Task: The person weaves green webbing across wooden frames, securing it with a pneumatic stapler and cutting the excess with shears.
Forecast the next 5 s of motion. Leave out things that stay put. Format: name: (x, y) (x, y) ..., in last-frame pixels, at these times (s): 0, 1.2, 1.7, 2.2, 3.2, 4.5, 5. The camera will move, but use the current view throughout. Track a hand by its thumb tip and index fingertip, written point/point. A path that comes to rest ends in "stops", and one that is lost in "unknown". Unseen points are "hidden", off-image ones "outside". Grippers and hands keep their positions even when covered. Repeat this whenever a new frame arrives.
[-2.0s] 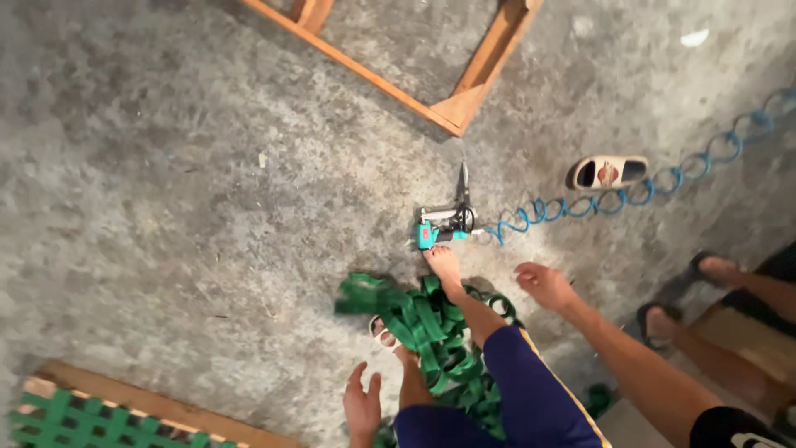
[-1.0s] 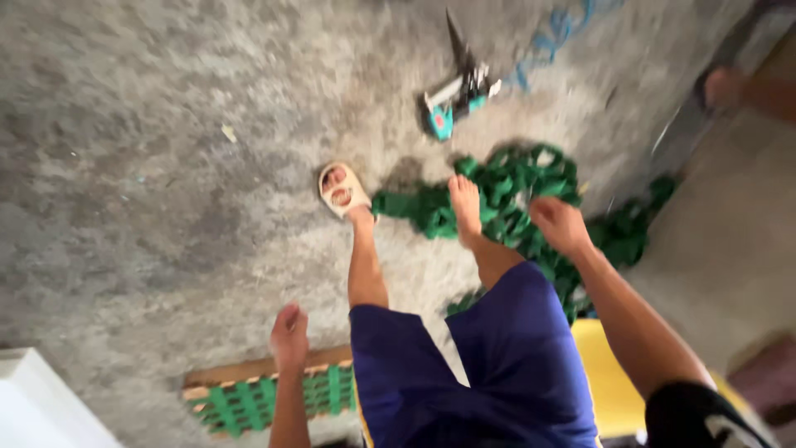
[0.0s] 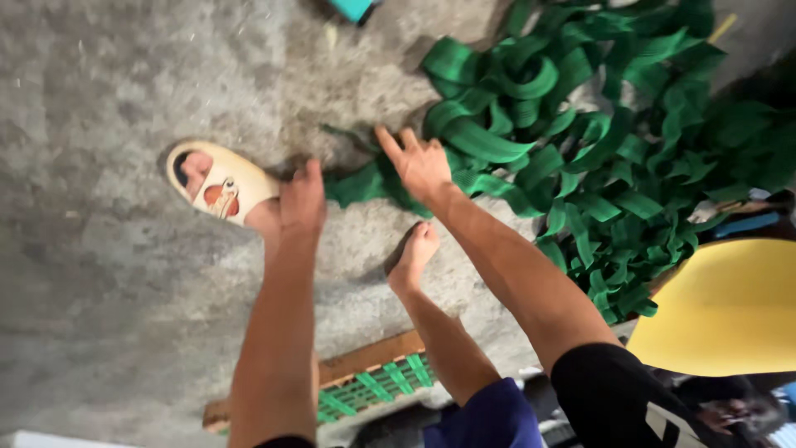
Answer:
green webbing straps: (498, 162) (450, 277) (436, 248) (427, 219) (341, 59) (326, 176) (313, 339)
teal pneumatic stapler: (354, 9) (354, 9) (354, 9) (354, 9) outside (577, 395) (468, 422)
black shears: (441, 31) (441, 31) outside (406, 6) (512, 84) stops
left hand: (306, 174)/(304, 169) (487, 393)/(484, 377) (399, 350)/(398, 338) (369, 329)/(366, 317) outside outside outside
right hand: (407, 164)/(381, 129) (471, 320)/(450, 304) (379, 30)/outside outside (605, 194)/(609, 167) (541, 272)/(547, 255) (490, 280)/(514, 259)

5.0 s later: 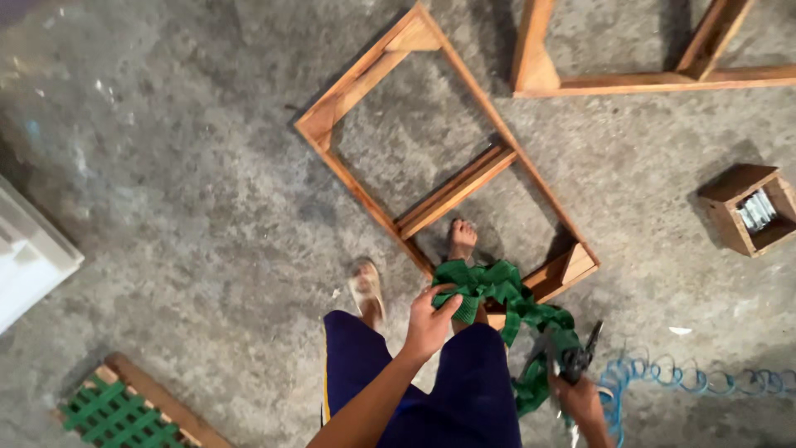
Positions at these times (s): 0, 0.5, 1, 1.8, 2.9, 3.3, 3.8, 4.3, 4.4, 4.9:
green webbing straps: (488, 289) (510, 295) (495, 244) (498, 140) (443, 72) (441, 63) (447, 32) (434, 57) (436, 55) outside
teal pneumatic stapler: (567, 358) (554, 320) (550, 257) (530, 148) outside outside outside outside outside outside
left hand: (460, 298)/(457, 289) (480, 313)/(479, 303) (489, 250)/(488, 245) (487, 88)/(487, 88) (359, 40)/(355, 38) (371, 31)/(365, 6) outside (472, 15)/(473, 15) (472, 19)/(473, 14) outside
right hand: (547, 371)/(559, 380) (553, 343)/(567, 342) (543, 295)/(559, 297) (530, 212)/(547, 214) (539, 17)/(544, 4) outside outside (493, 14)/outside (484, 19)/(487, 3) (482, 18)/outside

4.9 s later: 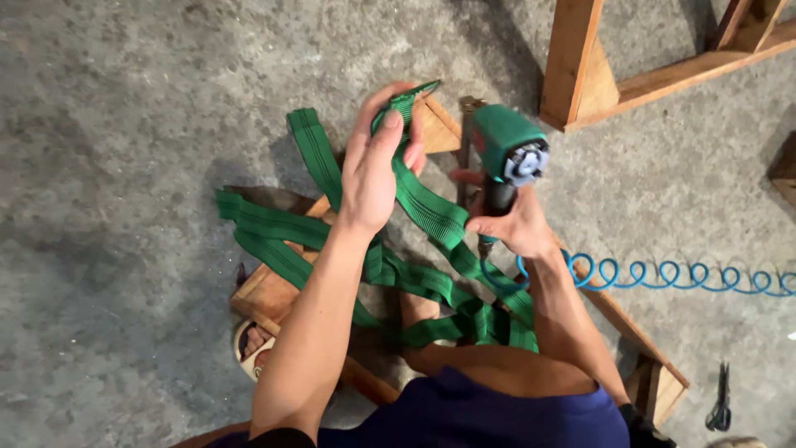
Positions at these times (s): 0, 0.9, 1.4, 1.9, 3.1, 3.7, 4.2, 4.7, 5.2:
green webbing straps: (417, 205) (448, 236) (453, 229) (440, 236) (442, 238) (417, 308) (401, 297) (406, 224) (421, 264)
teal pneumatic stapler: (504, 156) (480, 152) (485, 149) (480, 148) (460, 174) (442, 170) (440, 169) (433, 142) (413, 187)
left hand: (392, 112)/(408, 89) (442, 192)/(435, 177) (447, 191)/(445, 178) (443, 196)/(441, 182) (401, 159)/(396, 170) (393, 155)/(386, 168) (341, 160)/(319, 159) (400, 214)/(379, 202) (393, 228)/(382, 218)
right hand: (465, 223)/(474, 162) (459, 199)/(457, 182) (461, 196)/(458, 177) (458, 198)/(461, 188) (461, 204)/(465, 204) (445, 202)/(448, 207) (446, 199)/(445, 192) (425, 187)/(424, 174) (416, 237)/(419, 216)

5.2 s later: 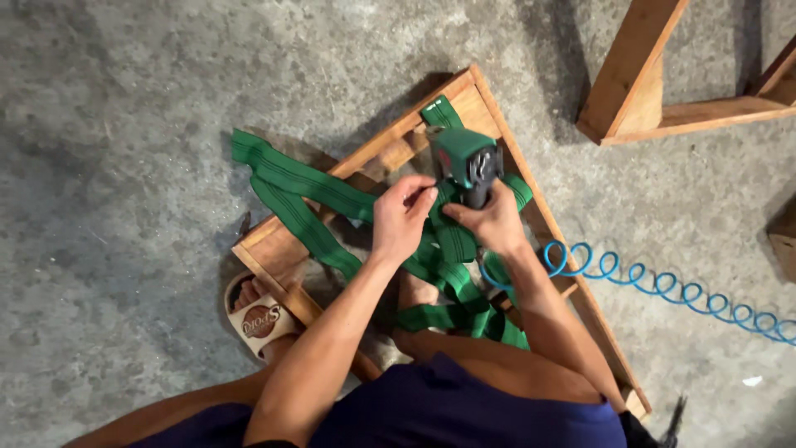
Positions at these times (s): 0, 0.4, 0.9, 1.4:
teal pneumatic stapler: (466, 162) (469, 164) (459, 157) (510, 177)
left hand: (434, 191)/(426, 178) (426, 199)/(423, 189) (434, 206)/(430, 193) (410, 176)/(405, 178)
right hand: (448, 210)/(458, 191) (450, 207)/(450, 177) (448, 203)/(448, 192) (483, 211)/(493, 208)

